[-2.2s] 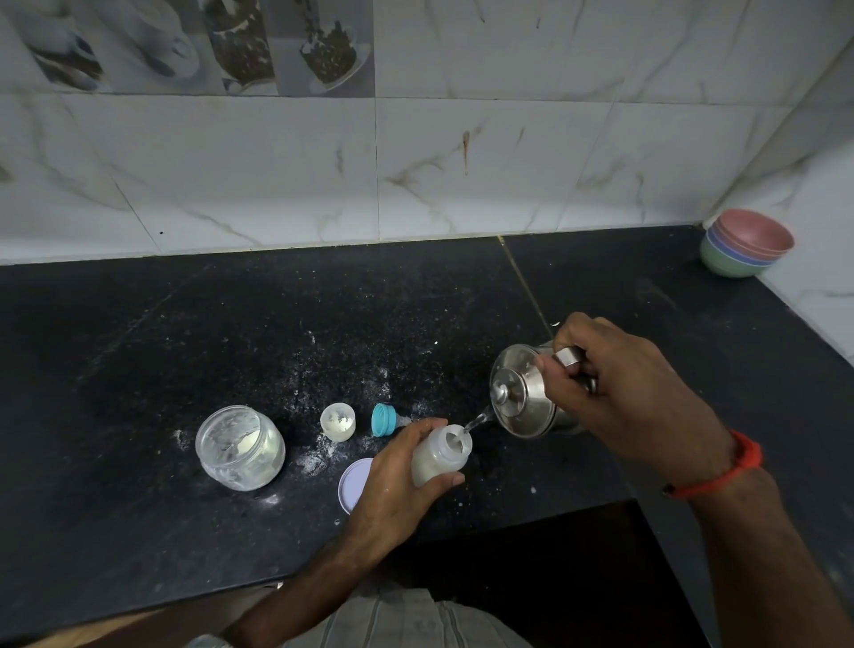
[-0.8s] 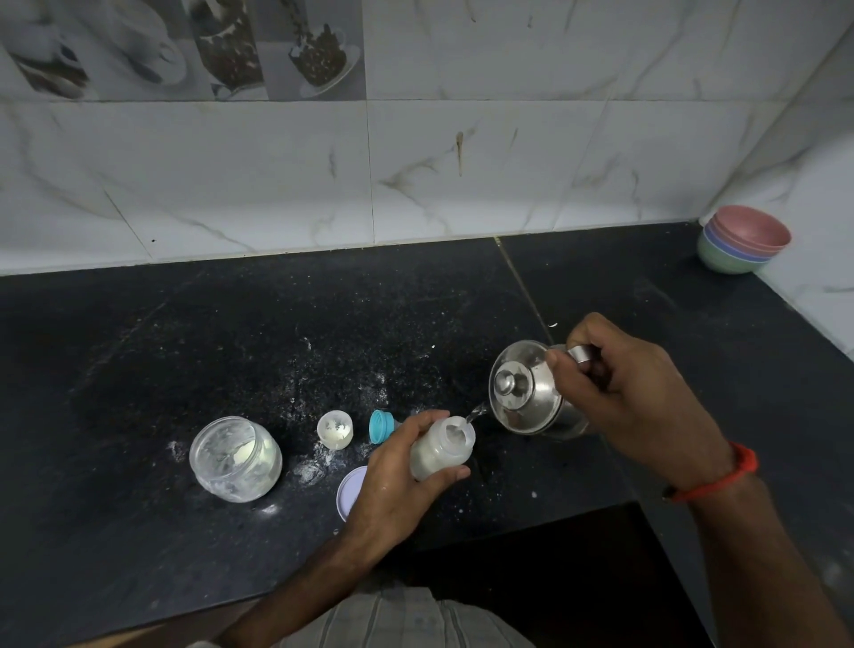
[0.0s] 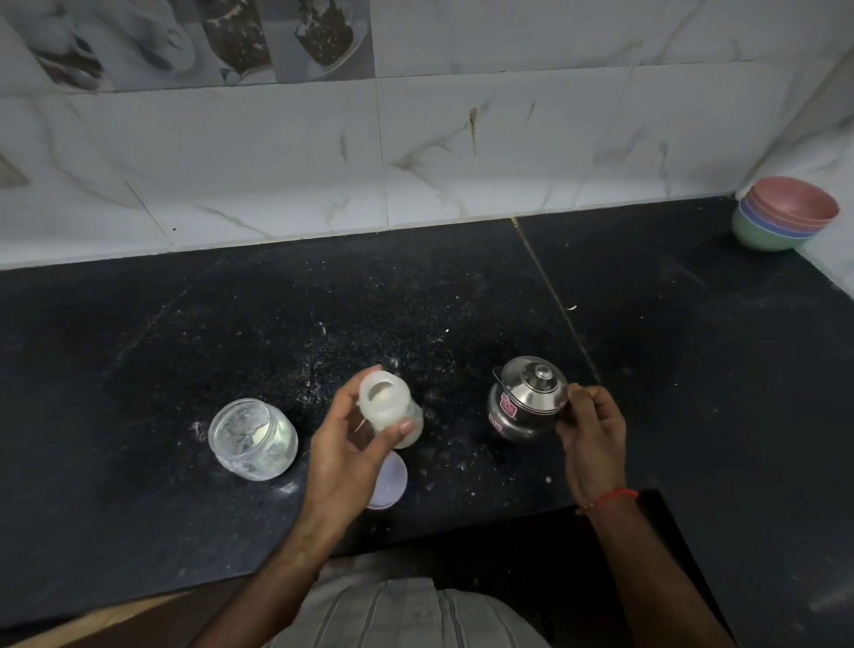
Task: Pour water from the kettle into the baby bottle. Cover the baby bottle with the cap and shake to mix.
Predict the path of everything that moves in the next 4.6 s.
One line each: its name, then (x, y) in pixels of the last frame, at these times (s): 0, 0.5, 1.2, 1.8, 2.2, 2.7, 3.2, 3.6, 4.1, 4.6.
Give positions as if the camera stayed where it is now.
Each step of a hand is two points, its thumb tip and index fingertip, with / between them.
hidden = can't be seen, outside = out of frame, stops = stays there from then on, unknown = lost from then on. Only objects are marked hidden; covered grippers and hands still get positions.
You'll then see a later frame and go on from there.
small steel kettle: (527, 398) (515, 406) (493, 406) stops
clear baby bottle: (392, 409) (299, 424) (317, 430) (360, 447) (385, 448) (381, 444) (375, 452) (377, 455) (382, 436) (374, 433)
blue bottle cap with nipple: (393, 410) (393, 410) (396, 410) (390, 427) (410, 427) (410, 428) (400, 437) (409, 437) (410, 409) (394, 393)
left hand: (417, 425)/(387, 372) (327, 432)/(284, 389) (345, 449)/(315, 396) (395, 464)/(375, 402) (418, 474)/(400, 411) (417, 471)/(401, 409) (412, 466)/(396, 402) (416, 476)/(399, 408) (419, 454)/(396, 381) (407, 439)/(349, 356)
right hand: (568, 387)/(569, 404) (558, 399)/(558, 407) (397, 430)/(393, 388) (404, 444)/(372, 405) (397, 447)/(410, 411) (411, 452)/(401, 405) (402, 455)/(378, 418) (410, 459)/(392, 415) (404, 445)/(397, 381) (439, 420)/(419, 399)

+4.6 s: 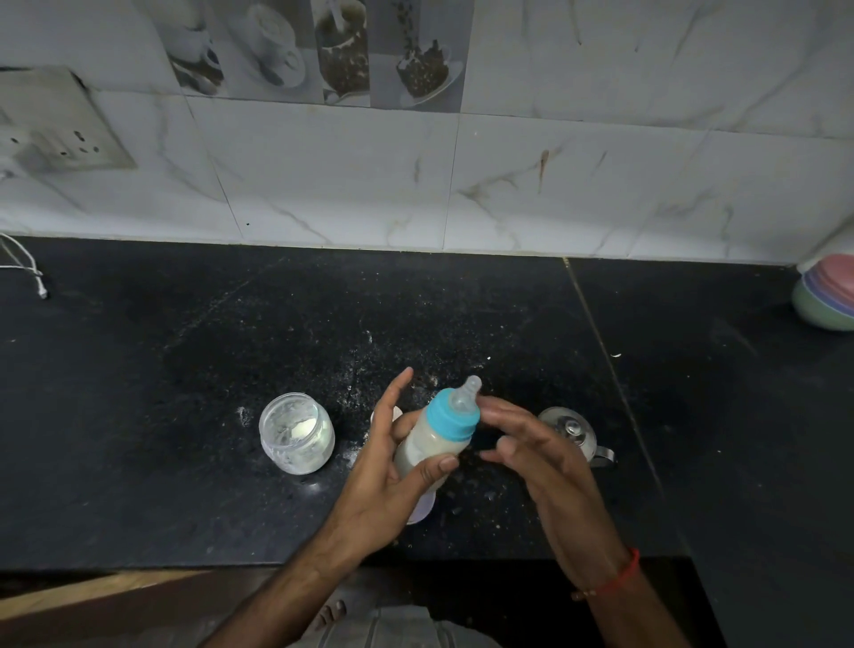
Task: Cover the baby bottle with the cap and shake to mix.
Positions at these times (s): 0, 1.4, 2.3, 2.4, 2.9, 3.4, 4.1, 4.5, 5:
clear baby bottle: (427, 446) (470, 467) (492, 436) (507, 433) (519, 438) (577, 367) (684, 244) (676, 114) outside
blue bottle cap with nipple: (455, 410) (500, 429) (531, 400) (569, 385) (559, 386) (657, 341) (724, 219) (772, 133) (764, 96)
left hand: (459, 457)/(411, 368) (481, 503)/(457, 362) (516, 496)/(441, 328) (515, 495)/(444, 323) (405, 424)/(401, 381) (446, 374)/(440, 330) (474, 145)/(459, 105) outside outside
right hand: (496, 444)/(476, 421) (457, 437)/(457, 415) (488, 427)/(538, 337) (528, 391)/(589, 329) (509, 421)/(558, 340) (649, 322)/(665, 299) (745, 232)/(679, 219) (768, 60)/(748, 93) outside

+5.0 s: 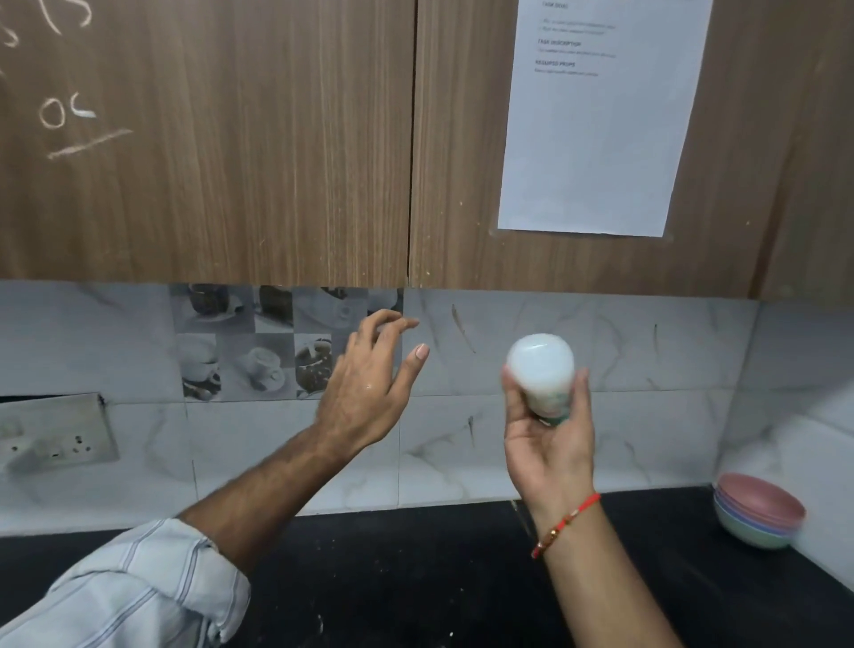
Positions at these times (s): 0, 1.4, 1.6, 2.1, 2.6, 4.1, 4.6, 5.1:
clear baby bottle: (543, 373) (550, 553) (457, 630) outside outside outside (461, 636) (564, 577)
blue bottle cap with nipple: (552, 418) hidden (506, 582) (470, 612) (464, 612) (484, 604) (516, 584) hidden
left hand: (421, 343)/(411, 324) (386, 512)/(388, 488) (388, 511)/(388, 487) (390, 516)/(390, 493) (403, 521)/(403, 495) (411, 526)/(410, 500) (409, 527)/(409, 501) (410, 532)/(409, 507)
right hand: (572, 363)/(547, 357) (587, 546)/(558, 523) (468, 598)/(509, 531) outside/(465, 559) outside/(459, 556) (455, 640)/(484, 550) (488, 594)/(522, 531) (603, 574)/(553, 548)

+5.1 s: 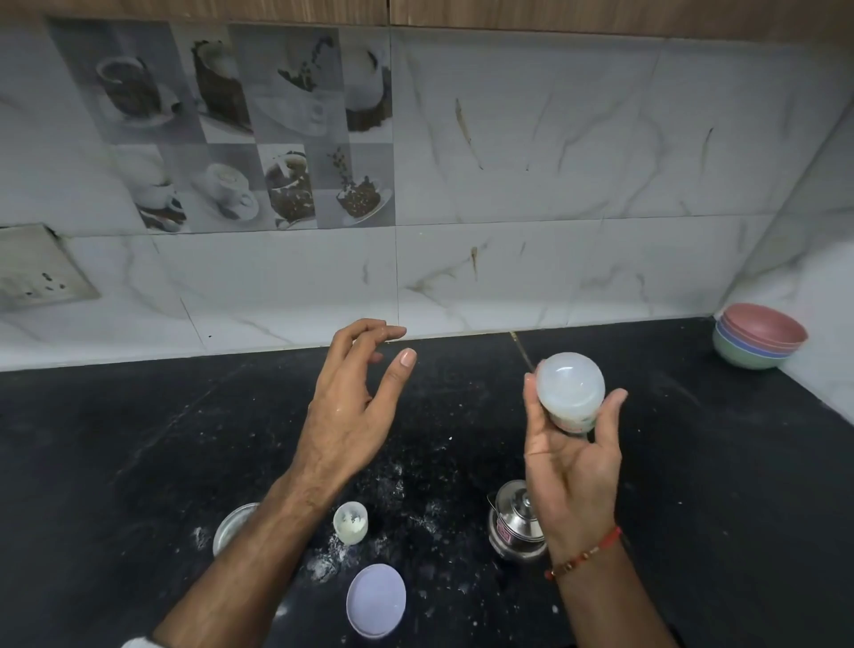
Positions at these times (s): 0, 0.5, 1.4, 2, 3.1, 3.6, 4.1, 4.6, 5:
clear baby bottle: (570, 391) (514, 426) (495, 451) (507, 433) (489, 457) (483, 439) (491, 426) (481, 447) (490, 442)
blue bottle cap with nipple: hidden hidden (541, 422) (559, 432) (514, 429) (517, 428) (546, 423) (506, 426) (533, 430)
left hand: (406, 353)/(405, 329) (405, 360)/(403, 336) (414, 367)/(411, 342) (415, 370)/(412, 343) (426, 386)/(425, 360) (414, 383)/(415, 359) (418, 390)/(418, 365) (417, 398)/(418, 373) (423, 401)/(420, 368)
right hand: (614, 388)/(560, 366) (540, 402)/(537, 393) (509, 404)/(555, 377) (492, 430)/(573, 392) (462, 445)/(513, 388) (466, 437)/(519, 389) (481, 430)/(557, 389) (461, 441)/(504, 395) (479, 437)/(535, 393)

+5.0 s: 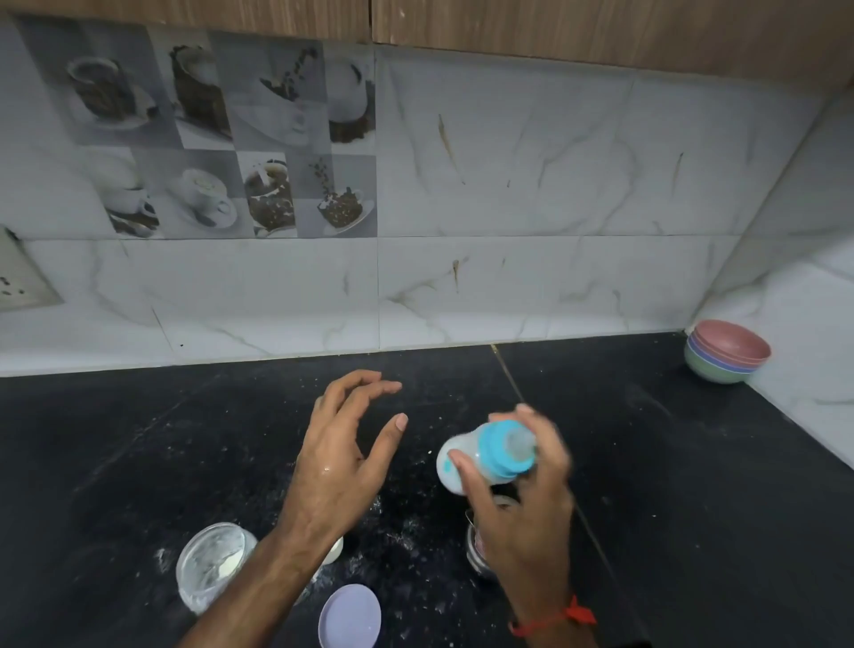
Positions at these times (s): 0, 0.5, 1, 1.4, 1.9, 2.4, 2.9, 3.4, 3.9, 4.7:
clear baby bottle: (467, 460) (465, 454) (460, 474) (475, 462) (454, 480) (430, 491) (458, 482) (467, 496) (468, 473) (469, 469)
blue bottle cap with nipple: (510, 448) (508, 442) (505, 452) (528, 463) (497, 463) (466, 469) (511, 466) (491, 459) (520, 460) (525, 450)
left hand: (400, 417)/(399, 383) (397, 420)/(393, 386) (399, 442)/(395, 411) (395, 447)/(392, 418) (396, 451)/(393, 421) (407, 453)/(447, 486) (396, 428)/(408, 431) (396, 419)/(398, 412) (388, 412)/(391, 412) (389, 432)/(383, 402)
right hand: (456, 454)/(513, 410) (454, 450)/(505, 404) (458, 462)/(519, 412) (463, 465)/(517, 418) (451, 475)/(505, 423) (426, 486)/(476, 431) (434, 488)/(512, 431) (438, 483)/(495, 409) (451, 462)/(522, 411) (457, 463)/(545, 412)

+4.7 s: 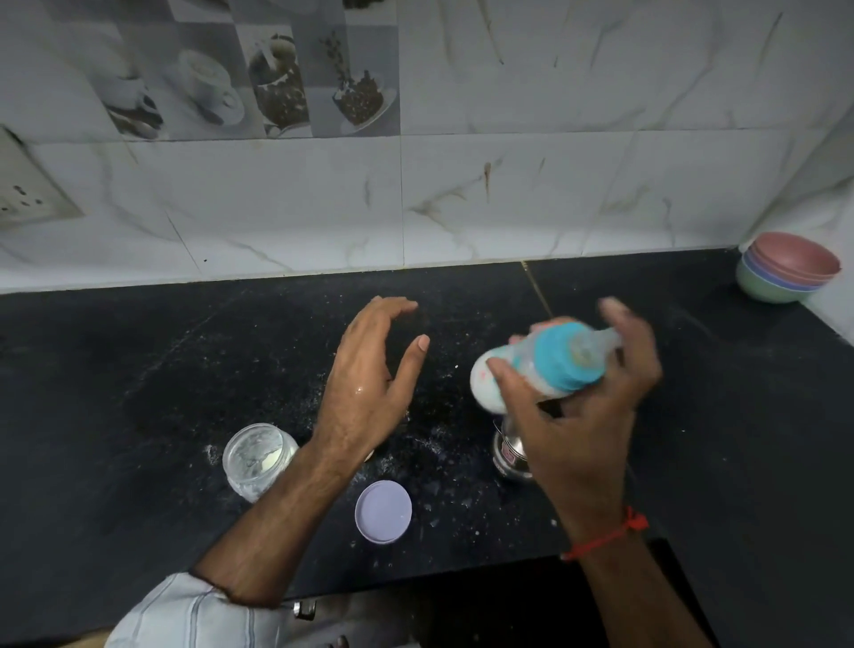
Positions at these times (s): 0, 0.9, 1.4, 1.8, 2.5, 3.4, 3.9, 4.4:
clear baby bottle: (507, 374) (503, 373) (487, 392) (486, 382) (484, 410) (489, 403) (488, 400) (491, 391)
blue bottle cap with nipple: (571, 354) (565, 359) (539, 360) (538, 373) (514, 385) (531, 382) (524, 376) (550, 380)
left hand: (419, 341)/(412, 311) (423, 354)/(415, 317) (425, 361)/(419, 323) (419, 363)/(413, 329) (423, 361)/(421, 326) (424, 358)/(422, 326) (416, 361)/(416, 331) (414, 358)/(413, 329)
right hand: (494, 369)/(599, 312) (487, 370)/(577, 314) (477, 373)/(564, 310) (466, 381)/(533, 325) (461, 402)/(524, 339) (474, 397)/(545, 336) (470, 391)/(529, 334) (482, 396)/(559, 340)

